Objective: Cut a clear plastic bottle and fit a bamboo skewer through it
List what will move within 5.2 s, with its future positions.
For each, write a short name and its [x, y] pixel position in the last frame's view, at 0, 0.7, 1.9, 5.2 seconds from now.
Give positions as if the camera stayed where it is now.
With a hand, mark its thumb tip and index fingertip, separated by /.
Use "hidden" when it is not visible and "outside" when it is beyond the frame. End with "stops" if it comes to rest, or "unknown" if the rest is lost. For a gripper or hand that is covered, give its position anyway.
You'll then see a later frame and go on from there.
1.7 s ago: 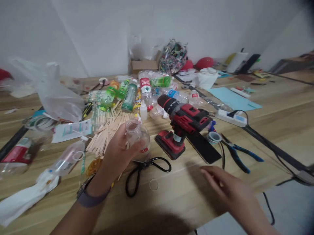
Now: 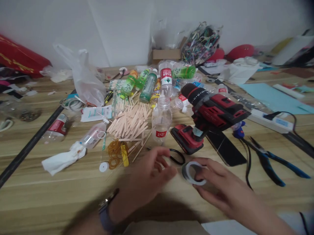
spool of thin wire: [194, 173] [207, 187] [205, 173] hidden
left hand: [174, 166]/[169, 156] [208, 199]/[197, 177] [204, 161]/[195, 156] [189, 182]/[195, 190]
right hand: [199, 181]/[194, 181] [241, 135]/[241, 136] [227, 131]/[220, 137] [181, 164]/[173, 168]

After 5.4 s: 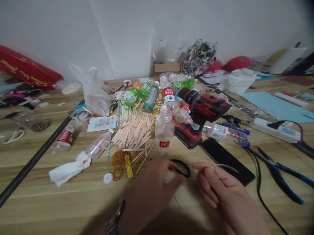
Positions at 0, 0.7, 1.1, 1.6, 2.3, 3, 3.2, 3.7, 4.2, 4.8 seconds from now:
clear plastic bottle with red and white label: [164, 134] [147, 182] [151, 183] [154, 184] [158, 188] [159, 192] [146, 187] [136, 195] [132, 205] [117, 220]
thin wire strand: [216, 165] hidden hidden hidden [177, 174] [166, 176] [163, 176] [156, 177] [160, 178] [166, 179]
left hand: [180, 173]/[176, 168] [136, 148]/[152, 146] [146, 154]/[153, 145] [146, 157]/[151, 145] [153, 166]/[156, 148] [164, 172]/[158, 147] [157, 157]/[160, 154] [146, 157]/[150, 170] [150, 168]/[150, 173] [138, 189]/[150, 184]
right hand: [203, 167]/[190, 168] [183, 166]/[180, 163] [175, 176]/[168, 182] [167, 196]/[164, 213] [165, 176]/[172, 179] [160, 174]/[174, 176] [153, 163]/[165, 167] [160, 178]/[157, 182] [154, 173]/[154, 182] [176, 182]/[169, 175]

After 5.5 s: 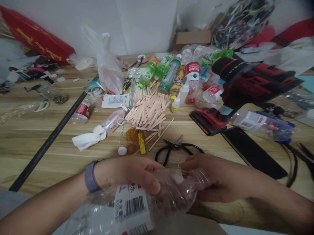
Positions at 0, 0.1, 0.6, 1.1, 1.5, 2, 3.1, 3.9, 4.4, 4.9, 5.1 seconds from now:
clear plastic bottle with red and white label: [137, 208] [137, 211] [141, 217] [144, 213] [147, 208] [151, 214] [158, 215] [166, 216] [191, 125] [187, 113] [184, 109]
thin wire strand: [178, 177] [176, 180] [169, 194] [172, 193] hidden hidden [182, 200] [217, 185] [269, 112] [239, 73] [234, 58]
left hand: [160, 198]/[176, 191] [158, 204]/[179, 198] [154, 211]/[178, 208] [156, 203]/[181, 209] [160, 208]/[183, 206] [166, 210]/[177, 206] [166, 216]/[196, 225] outside/[192, 211] [188, 145]/[181, 111] [191, 128]/[182, 107] [190, 125]/[181, 103]
right hand: [188, 193]/[193, 203] [188, 195]/[195, 198] [207, 195]/[195, 196] [215, 194]/[199, 195] [211, 176]/[212, 176] unknown

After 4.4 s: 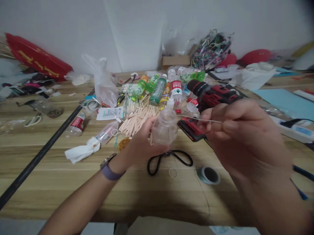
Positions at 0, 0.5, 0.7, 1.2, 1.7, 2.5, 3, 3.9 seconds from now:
clear plastic bottle with red and white label: [163, 131] [166, 122] [165, 119] [164, 119] [164, 123] [164, 123] [146, 124] [95, 170]
thin wire strand: [201, 120] [188, 97] [185, 88] [181, 94] [181, 97] [195, 92] [209, 87] [175, 125]
long bamboo skewer: hidden hidden hidden hidden [149, 148] [192, 68] [201, 70] [183, 106]
left hand: [170, 148]/[165, 121] [174, 134]/[167, 117] [174, 132]/[166, 114] [163, 131]/[158, 121] [145, 144]/[146, 149] [159, 113]/[158, 102] [146, 144]/[149, 112] [94, 188]/[117, 149]
right hand: [209, 126]/[225, 119] [190, 94]/[201, 89] [187, 86]/[193, 81] [180, 91]/[184, 88] [181, 91]/[185, 88] [180, 57]/[183, 72] unknown

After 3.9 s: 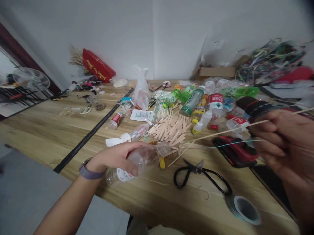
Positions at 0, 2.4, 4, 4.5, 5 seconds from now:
clear plastic bottle with red and white label: [137, 163] [158, 173] [166, 177] [171, 182] [165, 180]
thin wire strand: [231, 144] [213, 151] hidden hidden hidden
long bamboo skewer: [245, 126] [200, 146] [166, 176] [166, 180] [177, 175]
left hand: [138, 179]/[153, 150] [174, 160]/[181, 169] [185, 169]/[186, 174] [187, 174]/[189, 176] [184, 175]/[181, 179]
right hand: [259, 117]/[262, 120] [210, 134]/[214, 135] [204, 148]/[200, 151] [208, 157]/[209, 170] [200, 161]/[204, 173]

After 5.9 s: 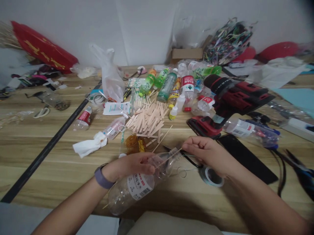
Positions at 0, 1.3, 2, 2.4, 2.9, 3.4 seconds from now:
clear plastic bottle with red and white label: [141, 183] hidden [127, 172] stops
thin wire strand: hidden [179, 169] [182, 167] [184, 166] [181, 167] [172, 170]
long bamboo skewer: [146, 175] [174, 159] [174, 154] [170, 153] [162, 158] [159, 159]
right hand: [179, 144]/[185, 153] [205, 140]/[208, 148] [200, 137]/[201, 145] [195, 137]/[193, 143] [181, 146]/[181, 149] [180, 139]/[178, 145]

